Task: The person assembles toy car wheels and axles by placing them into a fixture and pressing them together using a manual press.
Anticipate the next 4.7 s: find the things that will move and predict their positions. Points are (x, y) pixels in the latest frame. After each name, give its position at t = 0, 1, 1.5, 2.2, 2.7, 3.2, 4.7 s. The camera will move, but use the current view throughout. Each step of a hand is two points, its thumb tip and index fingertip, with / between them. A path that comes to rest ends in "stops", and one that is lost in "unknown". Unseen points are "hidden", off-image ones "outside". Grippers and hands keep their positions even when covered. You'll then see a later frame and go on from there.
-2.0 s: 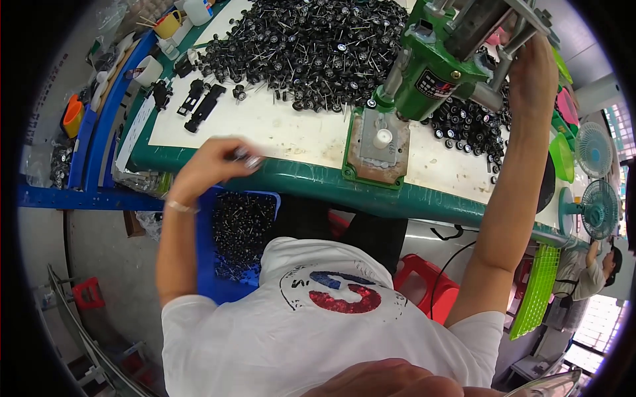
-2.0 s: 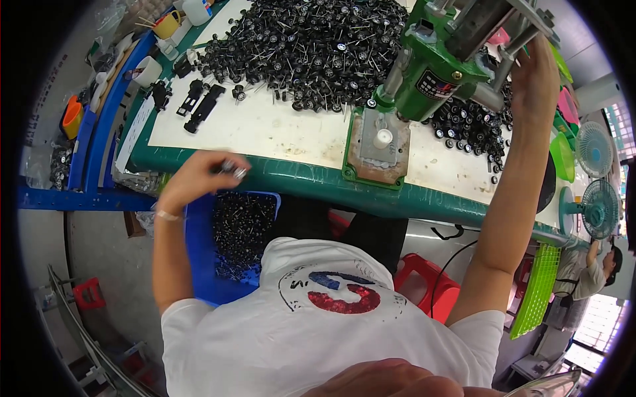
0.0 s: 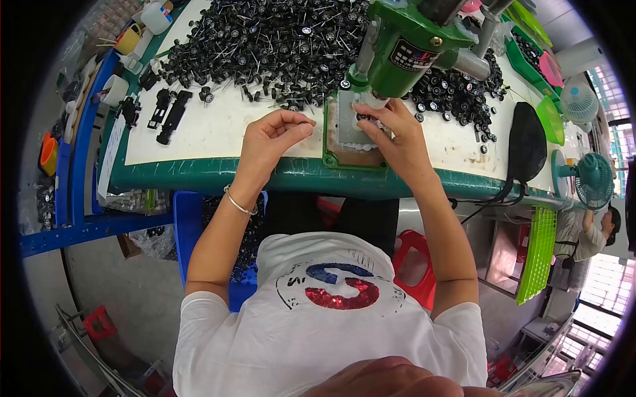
metal press lever handle: (488, 32) (480, 22) (495, 44) (504, 64) (501, 52) (487, 29) (490, 32)
bunch of black wheels on axles: hidden (354, 105) (360, 108) (357, 109) (364, 101) (271, 105) (292, 102)
left hand: (308, 132)/(310, 117) (367, 112)/(366, 105) (367, 111)/(368, 105) (362, 114)/(360, 107) (369, 113)/(372, 92) (289, 109)/(290, 101) (311, 103)/(312, 96)
right hand: (363, 126)/(361, 108) outside unknown

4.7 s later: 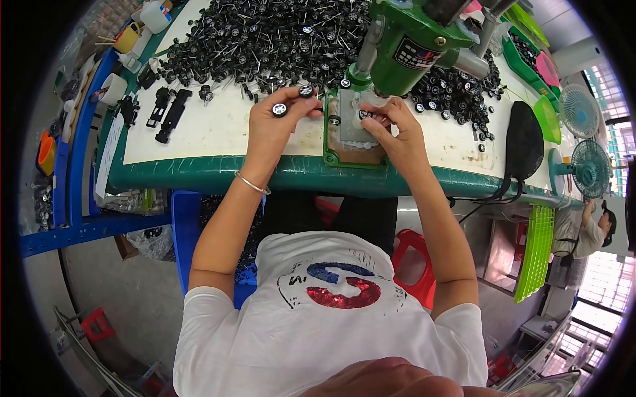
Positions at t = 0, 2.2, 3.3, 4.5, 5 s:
metal press lever handle: (488, 32) (478, 30) (479, 27) (486, 25) (493, 44)
bunch of black wheels on axles: (292, 101) (341, 105) (314, 105) (347, 99) (345, 104)
small black toy wheel: hidden hidden (400, 103) (364, 118) (364, 118)
left hand: (311, 101)/(312, 95) (363, 105)/(362, 90) (331, 114)/(333, 103) (369, 110)/(368, 98) (368, 112)/(368, 100)

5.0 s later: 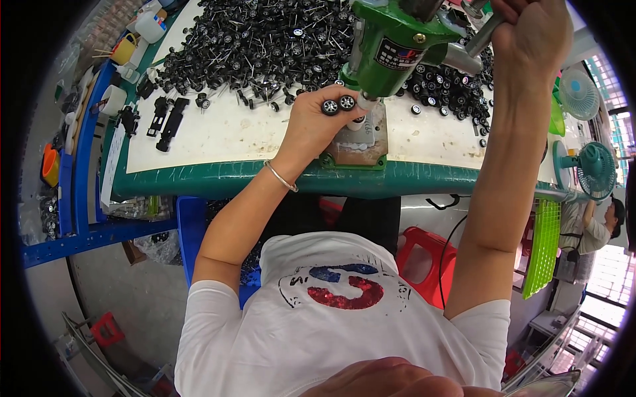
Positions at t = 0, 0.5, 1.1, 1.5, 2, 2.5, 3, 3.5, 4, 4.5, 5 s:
metal press lever handle: (483, 35) (494, 58) (478, 18) (476, 22) (476, 22) (476, 22) (476, 22) (476, 22) (479, 31) (499, 53) (492, 50)
bunch of black wheels on axles: (339, 105) (338, 110) (276, 94) (299, 114) (290, 123) (295, 112) (330, 104) (337, 101) (335, 103) (335, 105) (341, 105)
small black toy wheel: (416, 109) (416, 109) (416, 109) (416, 109) (414, 108) (361, 116) stops
left hand: (362, 113)/(362, 101) (361, 117)/(358, 103) (302, 88)/(299, 85) (296, 121)/(301, 107) (295, 130)/(295, 118) (309, 123)/(308, 113) (346, 116)/(346, 102) (362, 111)/(361, 98) (361, 114)/(359, 100) (359, 116)/(358, 103) (363, 113)/(362, 94)

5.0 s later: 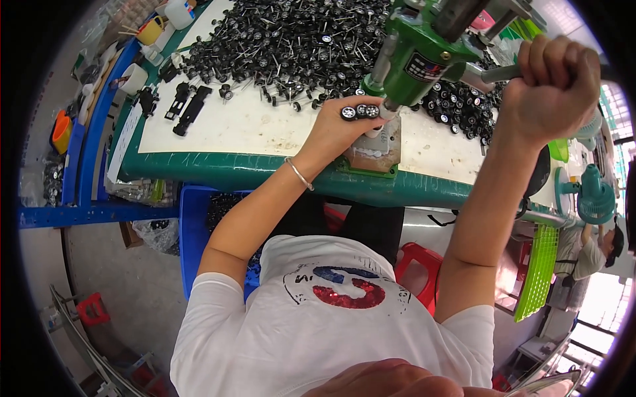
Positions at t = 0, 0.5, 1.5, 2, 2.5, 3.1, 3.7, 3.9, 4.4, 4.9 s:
metal press lever handle: (505, 73) (494, 45) (491, 48) (491, 48) (491, 48) (488, 52) (503, 66) (508, 78) (501, 60) (495, 47)
bunch of black wheels on axles: (361, 112) (278, 100) (311, 103) (342, 106) (358, 112) (358, 105) (358, 109) (357, 110) (361, 109) (289, 102)
small black toy wheel: hidden hidden (434, 112) (374, 124) (376, 126) (376, 126) (376, 126) (376, 126) hidden hidden
left hand: (381, 122)/(381, 104) (304, 94)/(306, 97) (322, 112)/(328, 98) (356, 119)/(358, 110) (380, 123)/(377, 115) (385, 118)/(383, 109) (381, 121)/(378, 113) (381, 122)/(378, 115) (380, 121)/(380, 108) (316, 110)/(313, 106)
right hand: (585, 52)/(564, 56) (520, 17)/(504, 6) (436, 119)/(438, 111) (379, 121)/(377, 115) (437, 100)/(426, 90) unknown

